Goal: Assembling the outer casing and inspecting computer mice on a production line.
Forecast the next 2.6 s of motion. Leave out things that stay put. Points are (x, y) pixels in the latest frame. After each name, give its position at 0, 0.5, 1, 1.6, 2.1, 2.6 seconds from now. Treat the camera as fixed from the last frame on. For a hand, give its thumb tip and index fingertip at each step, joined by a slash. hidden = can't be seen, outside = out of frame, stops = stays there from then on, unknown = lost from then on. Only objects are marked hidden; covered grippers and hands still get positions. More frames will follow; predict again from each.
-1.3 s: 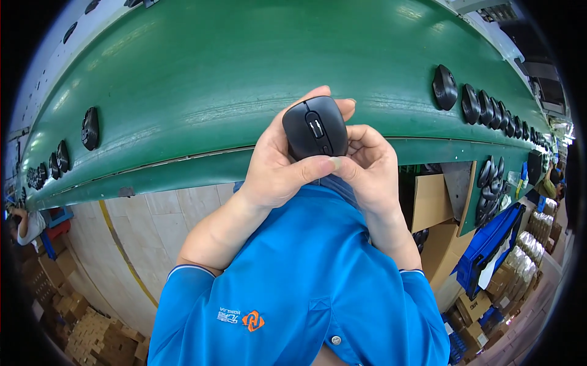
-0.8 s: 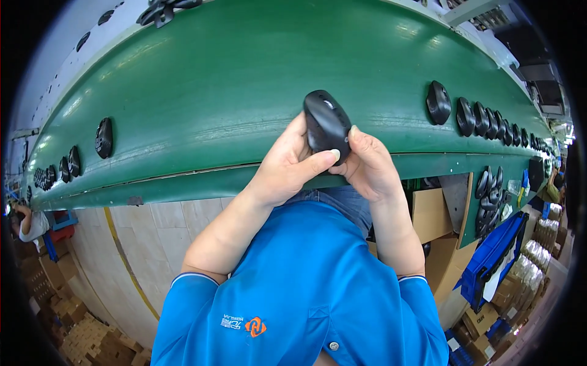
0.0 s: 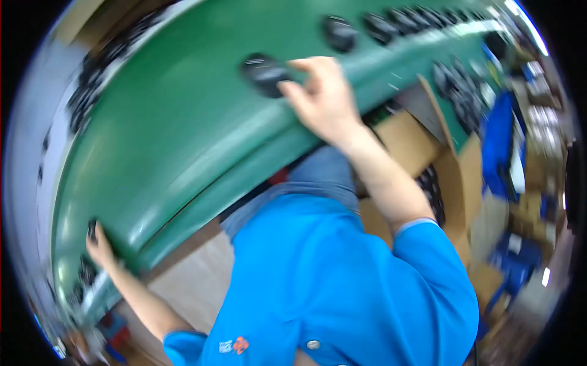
black assembled mouse: (267, 75) (294, 69) stops
black mouse body without top cover: (93, 231) (143, 174) (212, 152) (254, 161) (235, 165) (223, 150)
black mouse top cover: hidden hidden hidden hidden (454, 80) (401, 85)
left hand: (99, 217)/(94, 218) (126, 170)/(124, 157) (166, 144)/(172, 125) (194, 155)/(211, 131) (196, 168)/(208, 144) (236, 140)/(239, 100)
right hand: (298, 88)/(307, 68) (429, 176)/(433, 173) (424, 181)/(431, 176) (444, 94)/(459, 94) (456, 90)/(457, 92) (403, 107)/(403, 86)

